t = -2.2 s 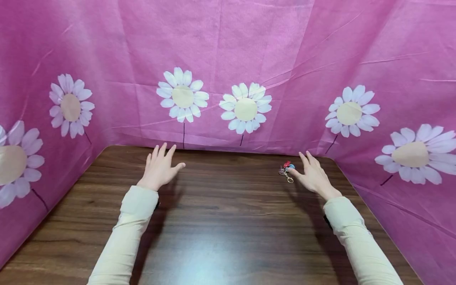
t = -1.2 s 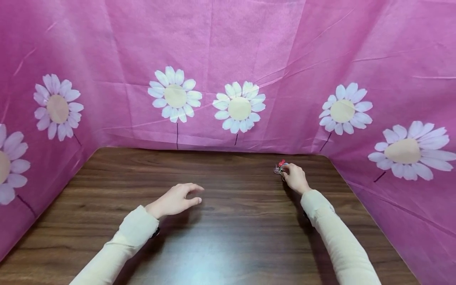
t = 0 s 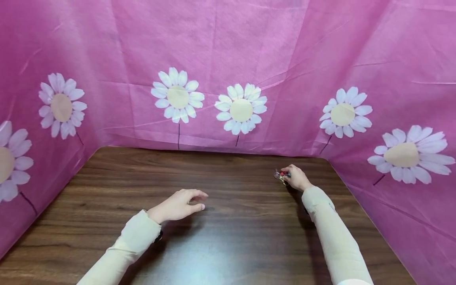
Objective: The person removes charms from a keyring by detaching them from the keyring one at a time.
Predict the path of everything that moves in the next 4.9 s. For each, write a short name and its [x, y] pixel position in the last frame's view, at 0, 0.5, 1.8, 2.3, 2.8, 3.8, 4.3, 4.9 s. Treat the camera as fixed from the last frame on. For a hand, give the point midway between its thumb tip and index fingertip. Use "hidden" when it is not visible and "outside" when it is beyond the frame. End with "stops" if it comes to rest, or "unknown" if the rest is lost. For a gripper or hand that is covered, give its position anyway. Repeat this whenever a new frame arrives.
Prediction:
metal keyring with blue charm: [281, 177] [280, 180] [282, 183] [273, 175] [255, 180] [241, 185] [240, 186] [234, 188]
red charm: [283, 173] [282, 175] [283, 174] [274, 169] [256, 173] [244, 176] [242, 183] [238, 184]
left hand: [209, 204] [209, 205] [222, 188] [231, 187] [239, 187] [242, 188] [238, 179] [238, 176]
right hand: [289, 175] [291, 177] [288, 179] [278, 172] [259, 177] [246, 180] [242, 186] [236, 186]

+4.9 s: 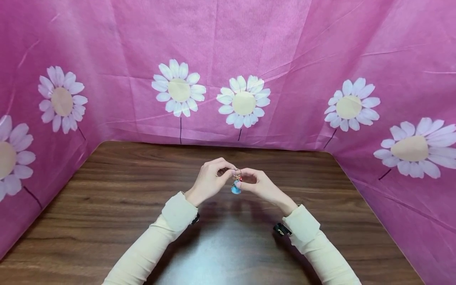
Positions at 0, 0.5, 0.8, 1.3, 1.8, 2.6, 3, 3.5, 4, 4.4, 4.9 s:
metal keyring with blue charm: [237, 183] [236, 183] [236, 181] [236, 183] [240, 186] [235, 190] [235, 191] [238, 193] stops
left hand: [240, 171] [239, 172] [238, 173] [236, 174] [238, 178] [241, 185] [242, 186] stops
right hand: [239, 181] [241, 181] [242, 178] [246, 177] [244, 180] [242, 181] [244, 181] [245, 184] [244, 184] [248, 186] [249, 190]

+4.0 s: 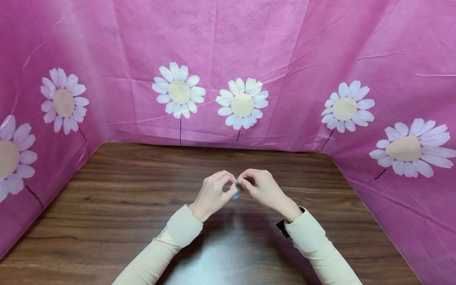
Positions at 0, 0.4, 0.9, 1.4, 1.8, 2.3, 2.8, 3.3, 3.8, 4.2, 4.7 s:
left hand: [238, 185] [239, 188] [238, 188] [235, 185] [238, 182] [238, 180] [244, 184] [238, 183] [236, 178] [235, 177] [236, 175]

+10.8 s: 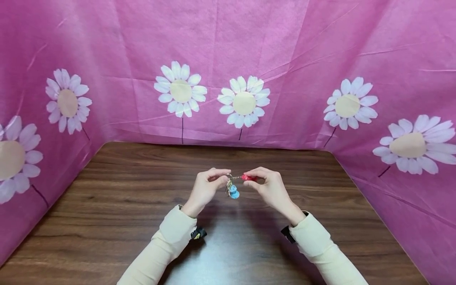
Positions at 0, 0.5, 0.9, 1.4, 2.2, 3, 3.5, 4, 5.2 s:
red charm: [248, 177] [247, 178] [250, 178] [248, 180] [248, 181] [250, 175] [255, 177] stops
left hand: [234, 176] [239, 186] [239, 183] [236, 177] [228, 174] [230, 180] stops
right hand: [247, 181] [247, 181] [249, 183] [250, 184] [250, 184] [252, 177] [258, 180] [259, 177] [231, 187]

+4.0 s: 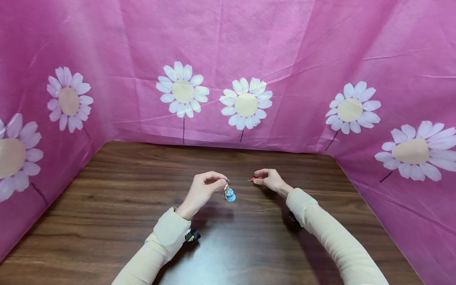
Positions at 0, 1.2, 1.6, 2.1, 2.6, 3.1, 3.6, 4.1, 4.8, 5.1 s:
metal keyring with blue charm: [228, 192] [229, 190] [231, 190] [230, 186] [237, 188] [238, 187] [239, 184] [240, 187] [242, 191] [241, 194]
left hand: [231, 182] [231, 181] [234, 180] [233, 178] [235, 178] [235, 180] [236, 183] [238, 187] [240, 193] [240, 196]
right hand: [259, 179] [232, 189] [233, 189] [237, 187] [241, 186] [240, 189] [242, 183] [243, 185] [246, 193] [245, 196]

